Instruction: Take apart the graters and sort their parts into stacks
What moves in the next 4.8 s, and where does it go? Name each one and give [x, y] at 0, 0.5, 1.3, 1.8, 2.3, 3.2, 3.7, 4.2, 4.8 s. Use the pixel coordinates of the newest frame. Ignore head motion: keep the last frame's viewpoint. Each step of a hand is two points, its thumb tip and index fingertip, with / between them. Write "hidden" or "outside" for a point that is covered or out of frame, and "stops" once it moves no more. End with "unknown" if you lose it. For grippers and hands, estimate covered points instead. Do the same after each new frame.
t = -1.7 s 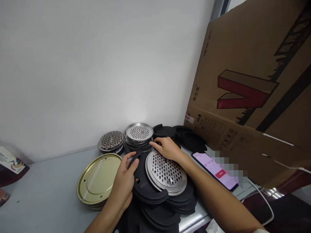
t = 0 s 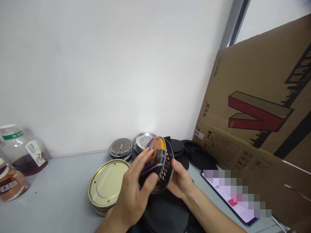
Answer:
perforated steel grater disc: [164, 168] [163, 150] [150, 141] stops
small toothed grater disc: hidden [112, 149] [115, 179] [116, 178] [113, 175] [125, 143] [122, 145] stops
round metal base plate: [154, 163] [109, 150] [107, 181] [107, 181] [110, 177] stops
black plastic cover: [166, 210] [166, 210] [166, 210] [166, 210] [166, 210] [166, 210] [166, 200] [145, 165] [128, 218]
left hand: [153, 170]/[152, 150] [107, 147]/[108, 144] [117, 191]/[118, 165] [116, 186]/[120, 161] [115, 180]/[114, 153] [127, 145]/[126, 140] outside/[178, 213] [141, 161]/[139, 154] [124, 189]/[130, 176]
right hand: [172, 159]/[157, 149] [171, 144]/[166, 142] [155, 135]/[157, 131] [175, 144]/[176, 140] [175, 144]/[175, 141] [180, 142]/[180, 139] [169, 157]/[170, 162] unknown

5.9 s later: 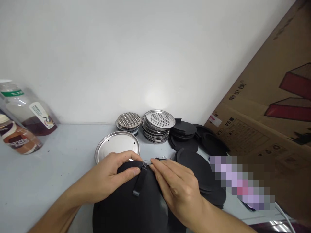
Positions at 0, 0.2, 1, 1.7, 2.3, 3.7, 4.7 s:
black plastic cover: [131, 204] [125, 206] [139, 197] [139, 200] [109, 154] [195, 126] [184, 125]
black plastic cover: [194, 168] [194, 168] [194, 168] [194, 168] [194, 168] [194, 168] [211, 151]
small metal clip: [146, 164] [145, 167] [149, 159] [148, 161] [168, 146] hidden hidden
left hand: [138, 169]/[146, 164] [138, 171]/[147, 164] [144, 164]/[146, 160] [142, 164]/[143, 164] [104, 127]/[103, 129] [215, 141]/[217, 143] [216, 163]/[233, 144]
right hand: [157, 172]/[148, 161] [156, 173]/[146, 163] [157, 159]/[151, 167] [155, 164]/[147, 163] [173, 143]/[170, 146] [196, 143]/[191, 145] [234, 120]/[204, 127]

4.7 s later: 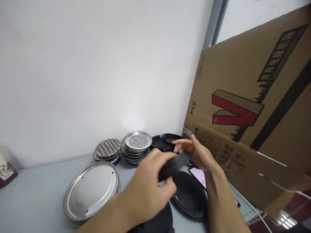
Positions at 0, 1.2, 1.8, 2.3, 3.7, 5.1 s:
black plastic cover: [173, 166] [99, 215] [99, 229] [108, 216] [126, 150] [174, 139]
black plastic cover: [190, 195] [190, 195] [190, 195] [190, 195] [190, 195] [199, 184]
small metal clip: hidden [126, 182] [125, 182] [127, 172] [158, 174] hidden
left hand: [170, 178]/[179, 158] [92, 187]/[99, 171] [94, 199]/[104, 174] [105, 195]/[110, 170] [133, 150]/[137, 139] [192, 187]/[206, 181]
right hand: [186, 136]/[170, 144] [133, 186]/[123, 179] [133, 189]/[123, 178] [132, 176]/[126, 173] [163, 174]/[162, 175] [215, 136]/[206, 137]

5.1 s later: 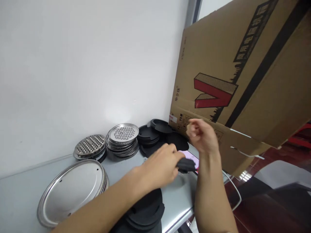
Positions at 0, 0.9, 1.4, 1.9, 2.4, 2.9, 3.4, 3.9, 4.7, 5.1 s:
black plastic cover: [183, 165] [88, 225] [93, 231] outside outside [92, 232] outside [103, 214] [133, 142] [155, 132]
small metal clip: hidden [114, 173] [113, 171] [104, 182] [108, 181] [114, 180] [113, 179] [112, 166] [158, 163] hidden
left hand: [177, 169]/[189, 161] [84, 202]/[96, 172] [92, 206]/[105, 178] [91, 209]/[105, 180] [90, 208]/[103, 176] [87, 204]/[99, 176] [89, 200]/[102, 180] [93, 189]/[102, 168] [129, 147]/[137, 138] [156, 132]/[160, 131]
right hand: [196, 119]/[189, 121] [120, 174]/[112, 168] [117, 172]/[115, 172] [114, 179]/[106, 179] [121, 180]/[111, 183] [118, 182]/[112, 177] [121, 182]/[113, 179] [118, 164]/[112, 165] [160, 161]/[159, 161] [162, 139]/[164, 143]

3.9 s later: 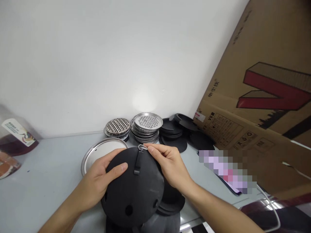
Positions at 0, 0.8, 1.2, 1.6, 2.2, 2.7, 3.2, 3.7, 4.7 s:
black plastic cover: [132, 186] [163, 130] [180, 125] [178, 125] [175, 125] stops
black plastic cover: [170, 197] [170, 197] [170, 197] [170, 197] [161, 154] [117, 195] [116, 191] [123, 185] [126, 190]
small metal clip: [142, 148] [182, 157] hidden hidden hidden hidden hidden hidden hidden
small metal clip: hidden hidden hidden hidden hidden [146, 168] [148, 158] [141, 153] [147, 154]
left hand: [127, 162]/[133, 147] [164, 133]/[172, 126] [183, 126]/[187, 125] [186, 139]/[189, 126] [153, 162]/[159, 149] [115, 174]/[125, 152] [114, 169]/[122, 150] [118, 163]/[123, 146] [120, 167]/[127, 149]
right hand: [149, 147]/[142, 147] [184, 155]/[183, 156] [186, 134]/[188, 139] [193, 128]/[191, 132] [179, 130]/[166, 137] [143, 179]/[135, 151] [150, 157]/[151, 153] [146, 162]/[142, 152] [150, 156]/[147, 156]

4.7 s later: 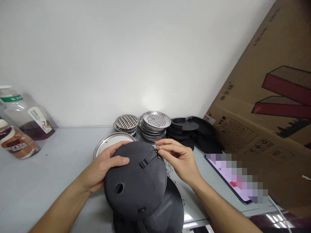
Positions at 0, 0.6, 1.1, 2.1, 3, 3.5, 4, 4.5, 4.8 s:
black plastic cover: [136, 180] [134, 180] [134, 178] [144, 171] [190, 119] [189, 121] [184, 121] stops
black plastic cover: [164, 210] [164, 210] [164, 210] [164, 210] [164, 210] [164, 210] [170, 187] [130, 163] [124, 173]
small metal clip: [156, 149] [159, 152] [157, 149] [157, 140] [176, 154] hidden hidden hidden hidden
small metal clip: hidden hidden hidden hidden hidden hidden hidden [152, 141] [149, 149]
left hand: [131, 158]/[136, 143] [130, 157]/[134, 143] [130, 159]/[135, 142] [140, 162]/[136, 146] [191, 121]/[205, 120] [200, 142]/[199, 126] [191, 201]/[190, 185] [129, 141]/[133, 133] [123, 148]/[129, 138]
right hand: [159, 151]/[157, 151] [165, 151]/[159, 144] [162, 154]/[156, 148] [164, 141]/[155, 140] [178, 156]/[176, 158] [179, 151]/[177, 153] [174, 143]/[171, 147] [153, 145]/[147, 136] [156, 154]/[149, 147]

